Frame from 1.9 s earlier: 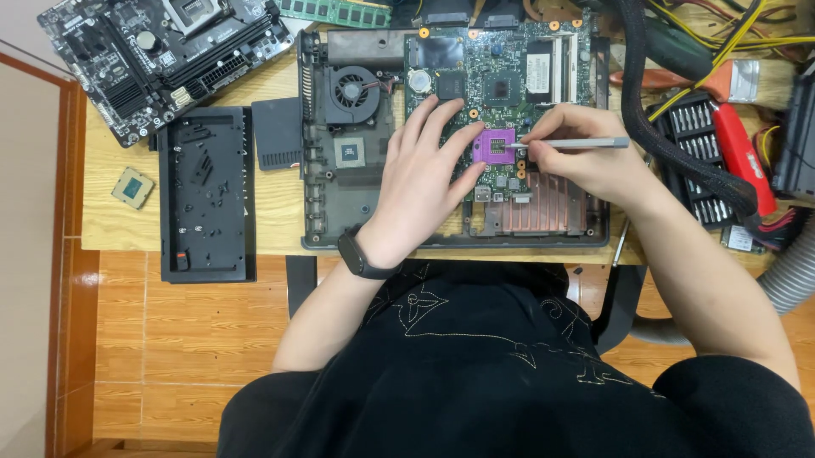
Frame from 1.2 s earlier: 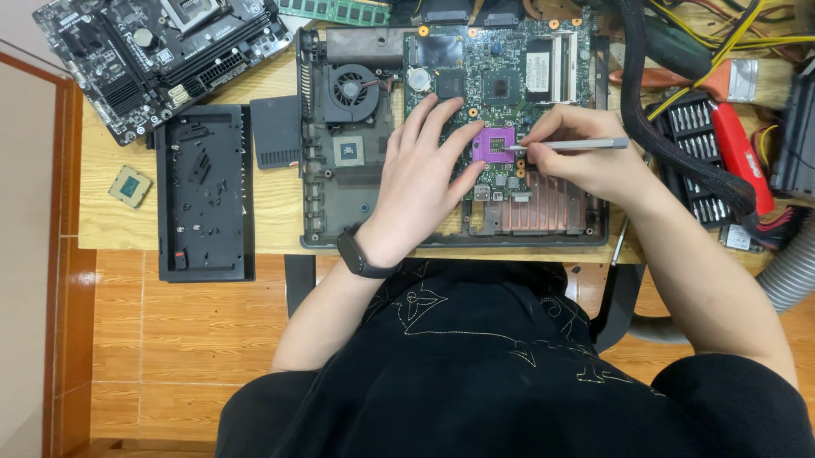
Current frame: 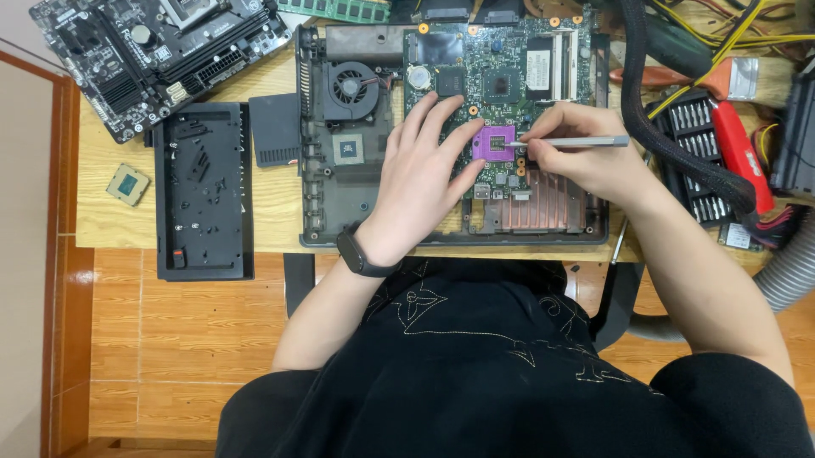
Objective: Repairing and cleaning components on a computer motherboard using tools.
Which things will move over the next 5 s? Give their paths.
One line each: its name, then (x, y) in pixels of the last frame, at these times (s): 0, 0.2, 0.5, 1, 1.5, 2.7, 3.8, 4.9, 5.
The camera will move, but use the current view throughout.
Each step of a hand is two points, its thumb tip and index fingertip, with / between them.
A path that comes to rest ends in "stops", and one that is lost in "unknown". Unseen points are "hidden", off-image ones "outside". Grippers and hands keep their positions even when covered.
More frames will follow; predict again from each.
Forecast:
silver pen-shaped precision tool: (569, 142) (570, 142) (570, 142) (569, 145) (568, 145) (571, 142) (571, 144) (536, 67) (536, 70)
right hand: (534, 148)/(530, 141) (533, 146)/(530, 140) (533, 148)/(531, 141) (533, 150)/(530, 143) (530, 151)/(527, 146) (533, 145)/(530, 138) (532, 149)/(531, 143) (520, 107)/outside (523, 100)/outside

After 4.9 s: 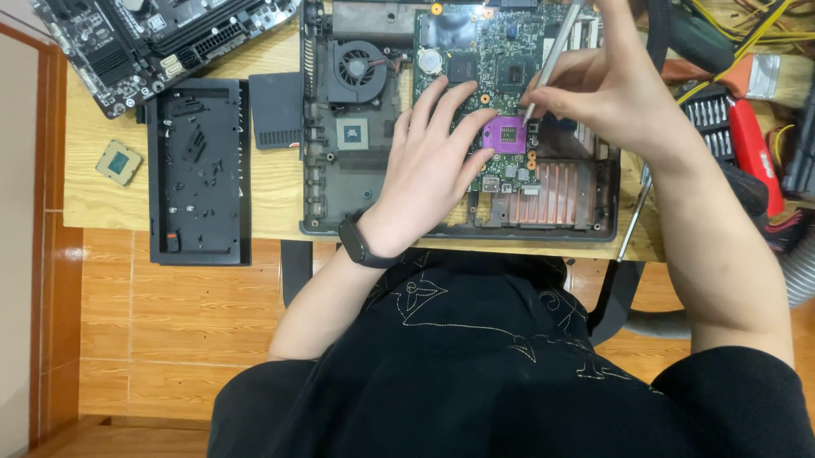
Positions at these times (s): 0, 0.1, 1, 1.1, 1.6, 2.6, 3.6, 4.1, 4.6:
silver pen-shaped precision tool: (554, 55) (554, 58) (534, 59) (534, 59) (535, 60) (615, 103) (580, 123) stops
right hand: (535, 96)/outside (539, 89)/outside (527, 90)/outside (525, 92)/(551, 1) (527, 90)/outside (579, 107)/(595, 95) (539, 131)/(539, 121) (545, 128)/(545, 122) (546, 126)/(550, 124)

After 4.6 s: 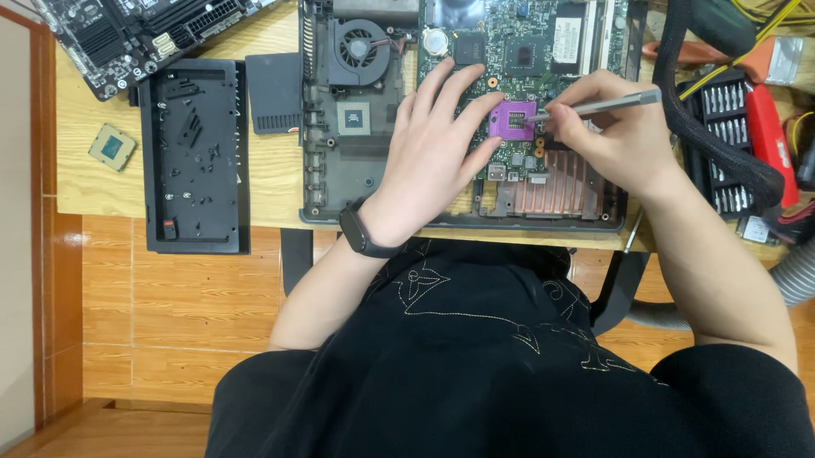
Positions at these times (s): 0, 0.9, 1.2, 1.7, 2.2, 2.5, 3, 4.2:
silver pen-shaped precision tool: (596, 107) (583, 51) (562, 52) (553, 54) (553, 55) (556, 52) (553, 56) (593, 115)
right hand: (554, 110)/(558, 108) (569, 62)/(562, 54) (549, 69)/(561, 29) (537, 70)/(556, 20) (542, 72)/(564, 6) (543, 73)/outside (540, 78)/(558, 23) (554, 120)/(550, 112)

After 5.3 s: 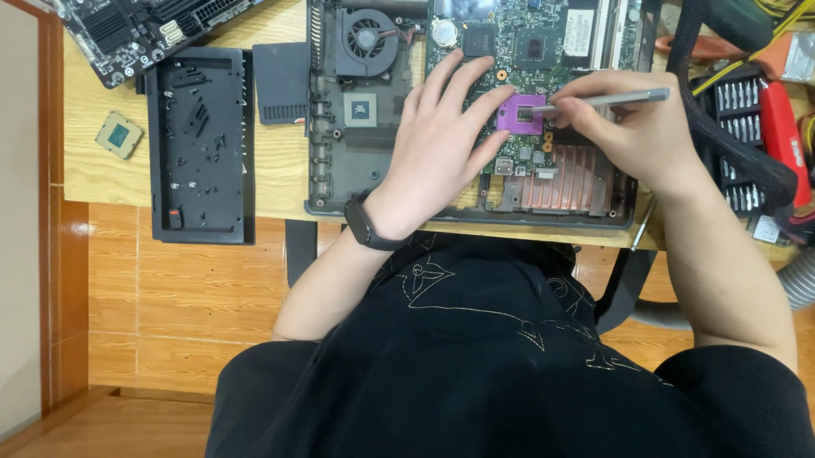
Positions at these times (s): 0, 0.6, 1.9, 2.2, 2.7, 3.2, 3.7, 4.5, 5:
silver pen-shaped precision tool: (601, 100) (605, 114) (610, 107) (623, 95) (633, 75) (585, 40) (597, 67) (602, 80) (597, 86)
right hand: (563, 102)/(560, 95) (565, 109)/(564, 105) (574, 107)/(574, 107) (591, 92)/(586, 91) (596, 90)/(596, 83) (566, 61)/(586, 9) (562, 83)/(572, 70) (563, 97)/(559, 90) (559, 103)/(549, 94)

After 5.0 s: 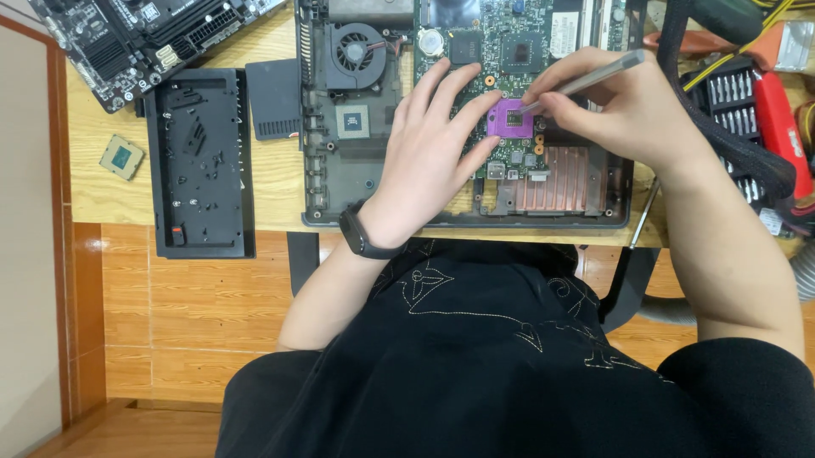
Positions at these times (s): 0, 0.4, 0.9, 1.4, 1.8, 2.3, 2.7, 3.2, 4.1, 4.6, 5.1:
silver pen-shaped precision tool: (583, 83) (579, 87) (579, 87) (591, 88) (591, 91) (639, 125) (575, 156) (621, 152) (631, 97) (649, 131) (663, 139)
green laptop motherboard with purple CPU socket: (508, 74) (509, 72) (509, 73) (510, 71) (510, 72) (507, 77) (504, 79) (504, 98) (486, 124) stops
left hand: (495, 140)/(495, 93) (494, 139)/(495, 93) (495, 140)/(495, 91) (497, 139)/(496, 92) (495, 139)/(495, 92) (477, 121)/(483, 95) (449, 103)/(463, 87) (471, 190)/(485, 189) (505, 267)/(521, 264) (535, 211)/(543, 154) (525, 263)/(539, 178)
right hand: (546, 101)/(537, 93) (543, 106)/(534, 96) (544, 105)/(534, 91) (552, 106)/(555, 93) (547, 113)/(550, 94) (601, 120)/(583, 106) (521, 200)/(545, 132) (581, 183)/(581, 143) (600, 131)/(598, 111) (627, 123)/(594, 123) (624, 110)/(609, 105)

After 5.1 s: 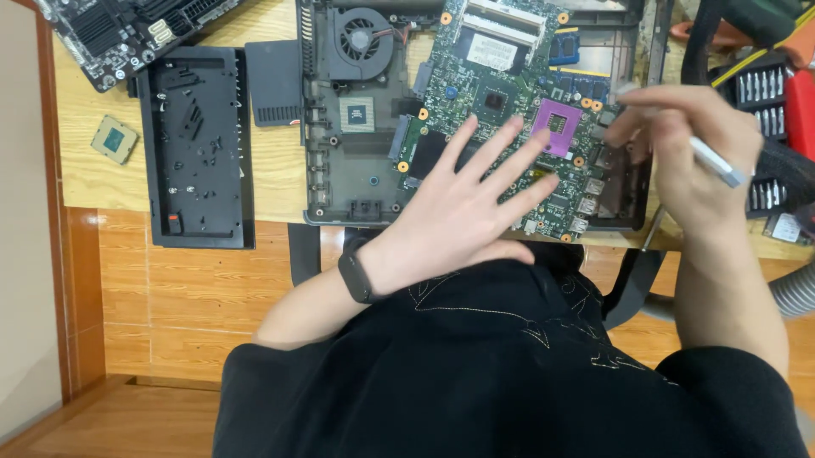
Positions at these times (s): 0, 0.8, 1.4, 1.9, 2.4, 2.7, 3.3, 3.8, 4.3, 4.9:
silver pen-shaped precision tool: (688, 140) (677, 121) (638, 130) (643, 115) (646, 117) (643, 112) (635, 114) stops
green laptop motherboard with purple CPU socket: (502, 121) (507, 115) stops
left hand: (532, 262)/(552, 175) (441, 150)/(403, 76) (558, 224)/(556, 146) (558, 220)/(557, 152) stops
right hand: (649, 107)/(632, 99) (625, 110)/(642, 86) (599, 125)/(602, 105) (600, 119)/(604, 104) (596, 121)/(595, 104) (593, 116)/(592, 98) (586, 118)/(586, 101) (589, 112)/(589, 98) (587, 112)/(588, 103) (589, 114)/(589, 105)

